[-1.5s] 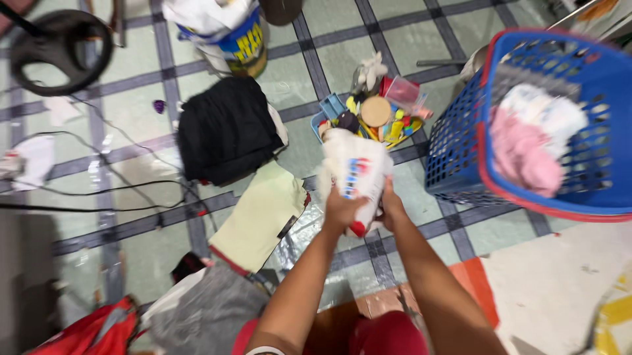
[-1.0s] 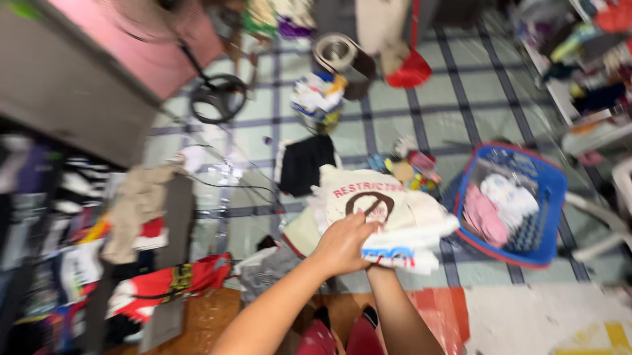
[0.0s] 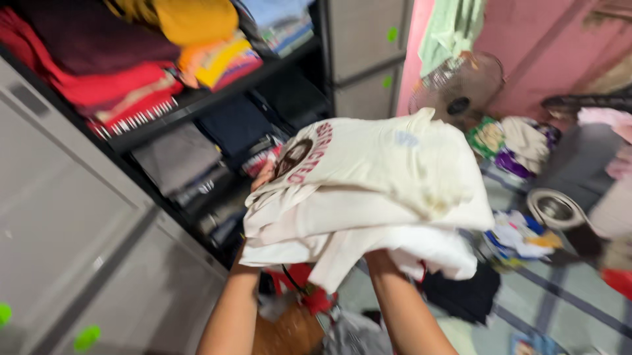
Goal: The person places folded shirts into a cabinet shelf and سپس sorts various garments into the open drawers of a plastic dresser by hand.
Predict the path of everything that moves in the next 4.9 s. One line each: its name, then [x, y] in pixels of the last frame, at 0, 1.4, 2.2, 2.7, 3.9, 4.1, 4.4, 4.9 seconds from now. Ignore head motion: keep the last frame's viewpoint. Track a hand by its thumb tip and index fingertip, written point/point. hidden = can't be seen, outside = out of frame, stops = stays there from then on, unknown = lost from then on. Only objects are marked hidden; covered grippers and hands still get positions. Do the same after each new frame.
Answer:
stack of folded white printed shirts: [365, 197] [255, 12] [249, 18] [222, 45] [223, 78] [224, 82] [210, 33] outside
left hand: [278, 193]/[274, 177] [286, 56]/[280, 54] outside outside [172, 26]/[168, 19] [165, 19]/[156, 10] [151, 2]/[139, 6] outside
right hand: [362, 194]/[352, 194] outside outside outside outside outside [214, 33]/outside outside

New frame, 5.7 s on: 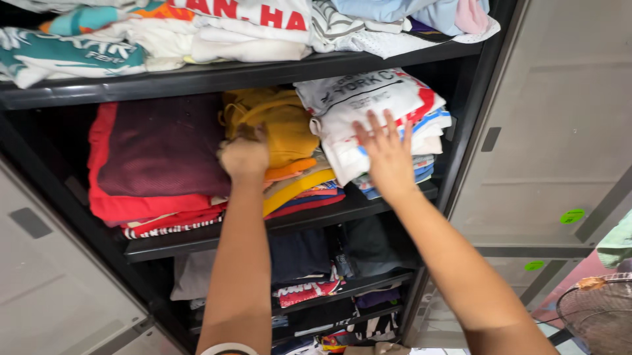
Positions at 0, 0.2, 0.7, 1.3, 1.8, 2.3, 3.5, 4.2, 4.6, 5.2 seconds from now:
stack of folded white printed shirts: [375, 116] [368, 123] [356, 116] hidden hidden hidden hidden hidden hidden hidden
mustard yellow hoodie: [272, 123] [272, 141] [197, 152] hidden hidden hidden hidden hidden hidden hidden
left hand: [262, 128]/[245, 130] [270, 138]/[248, 138] [293, 161]/[272, 135] [342, 304]/[352, 289] outside outside outside outside unknown
right hand: [378, 151]/[360, 121] [388, 143]/[377, 109] [392, 169]/[391, 124] [437, 349]/[450, 308] outside outside outside outside outside outside

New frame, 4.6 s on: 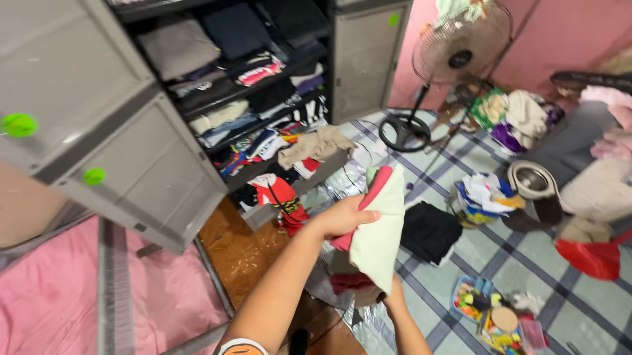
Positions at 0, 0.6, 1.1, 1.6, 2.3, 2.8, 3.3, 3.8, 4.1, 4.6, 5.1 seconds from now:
stack of folded pale green and maroon shirts: [375, 232] [340, 183] [313, 74] outside outside [197, 1] outside outside outside outside outside
left hand: [377, 217]/[381, 208] [296, 194]/[309, 179] [231, 102]/[195, 69] [213, 30]/outside outside [168, 18]/[151, 1] outside outside outside [198, 20]/outside [227, 86]/[222, 69]
right hand: [382, 263]/[376, 262] [335, 160]/[314, 160] [284, 50]/[285, 46] outside outside outside outside [186, 5]/outside [189, 5]/outside [202, 22]/outside [254, 66]/[259, 47]

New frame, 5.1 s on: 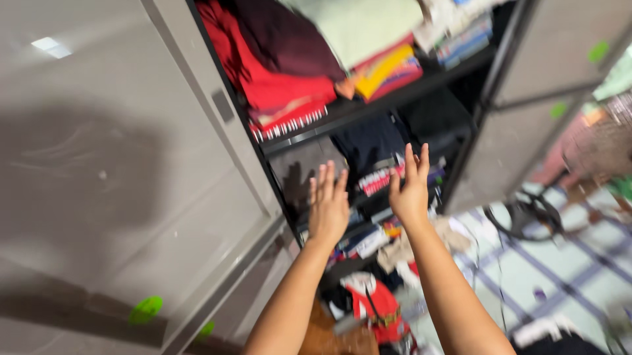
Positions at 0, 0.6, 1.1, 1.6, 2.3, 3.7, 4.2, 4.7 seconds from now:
gray plastic drawer: hidden hidden [397, 304] [397, 304] [403, 309] outside stops
beige garment: [400, 251] [400, 251] [400, 251] [400, 251] [400, 251] [504, 298] outside outside
red and off-white garment: hidden [410, 277] [410, 277] [410, 277] [410, 277] [410, 277] [410, 277] [426, 289]
red, white and black jersey with yellow lettering: [377, 308] [377, 308] [377, 308] [377, 308] [378, 322] outside stops
left hand: [345, 193]/[344, 169] [405, 284]/[405, 261] [442, 330]/[434, 308] [415, 325]/[406, 312] [392, 313]/[380, 301] [417, 346]/[400, 342] [424, 339]/[407, 327] [430, 351]/[410, 330]
right hand: [393, 170]/[409, 145] [525, 309]/[534, 289] outside/[579, 335] [466, 307]/[460, 298] [416, 293]/[415, 277] [505, 282]/[505, 275] [488, 325]/[487, 313] [426, 316]/[433, 286]

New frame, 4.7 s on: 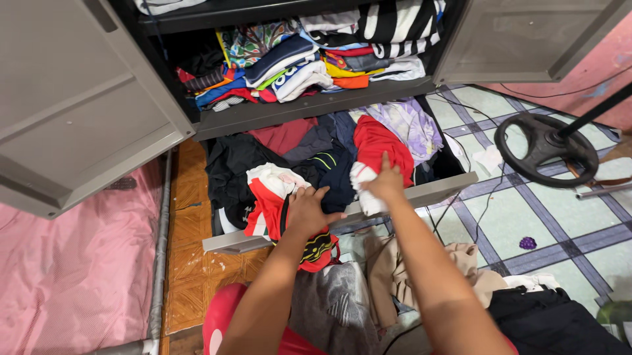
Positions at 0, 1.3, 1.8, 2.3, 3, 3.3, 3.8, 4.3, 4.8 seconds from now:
red and off-white garment: [377, 160] [401, 160] [493, 145] [444, 198] [431, 239] stops
red, white and black jersey with yellow lettering: [288, 217] [280, 223] [280, 227] [285, 228] [275, 253] [334, 239] [333, 266] stops
black Under Armour garment: [235, 205] [235, 205] [235, 205] [235, 205] [235, 205] [235, 205] [268, 198] [282, 198] [325, 185]
crumpled charcoal garment: [237, 161] [237, 161] [237, 161] [237, 161] [237, 161] [237, 161] [245, 163] [239, 171] [245, 178]
navy garment with neon stripes: [331, 176] [331, 176] [331, 176] [349, 181] [317, 185] [317, 185] [317, 185] [322, 178] [393, 184]
left hand: [343, 215]/[327, 188] [337, 191]/[321, 195] [326, 182]/[319, 191] [358, 198]/[349, 203] [313, 210]/[301, 212] [332, 195]/[320, 182] [237, 178]/[227, 178] [268, 184]/[257, 171] [319, 212]/[285, 169]
right hand: [361, 186]/[386, 152] [389, 180]/[406, 158] [501, 161]/[536, 152] [422, 221]/[454, 210] [316, 228]/[317, 192] [408, 200]/[402, 184] [360, 189]/[375, 166] [343, 185]/[338, 160] [347, 179]/[347, 169]

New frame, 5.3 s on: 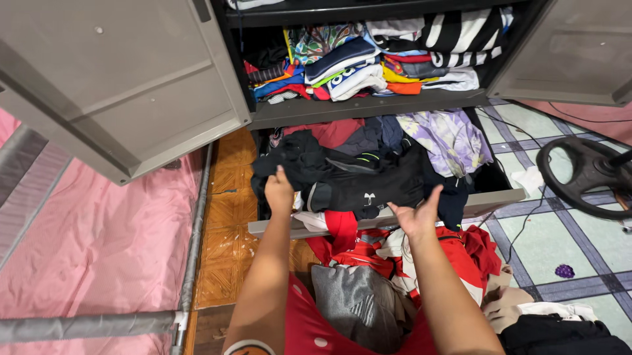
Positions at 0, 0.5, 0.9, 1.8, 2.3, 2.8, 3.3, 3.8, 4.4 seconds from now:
black Under Armour garment: [373, 187] [369, 188] [409, 161] [408, 130] [313, 74] [272, 72] [287, 64] [282, 55] [282, 55]
crumpled charcoal garment: [294, 163] [290, 167] [300, 171] [300, 171] [300, 171] [300, 171] [300, 171] [308, 166] [300, 167]
left hand: [284, 166]/[274, 174] [292, 174]/[278, 172] [369, 186]/[357, 164] [332, 146]/[340, 104] [296, 89]/[297, 86] [281, 82]/[285, 84] [293, 98]/[296, 103] [315, 171]/[301, 144] [311, 186]/[311, 156]
right hand: [433, 186]/[411, 178] [403, 179]/[404, 182] [450, 146]/[440, 155] [402, 127]/[406, 125] [289, 83]/[294, 73] [278, 44]/[281, 34] [303, 97]/[298, 84] [327, 175]/[333, 163] [335, 208]/[352, 197]

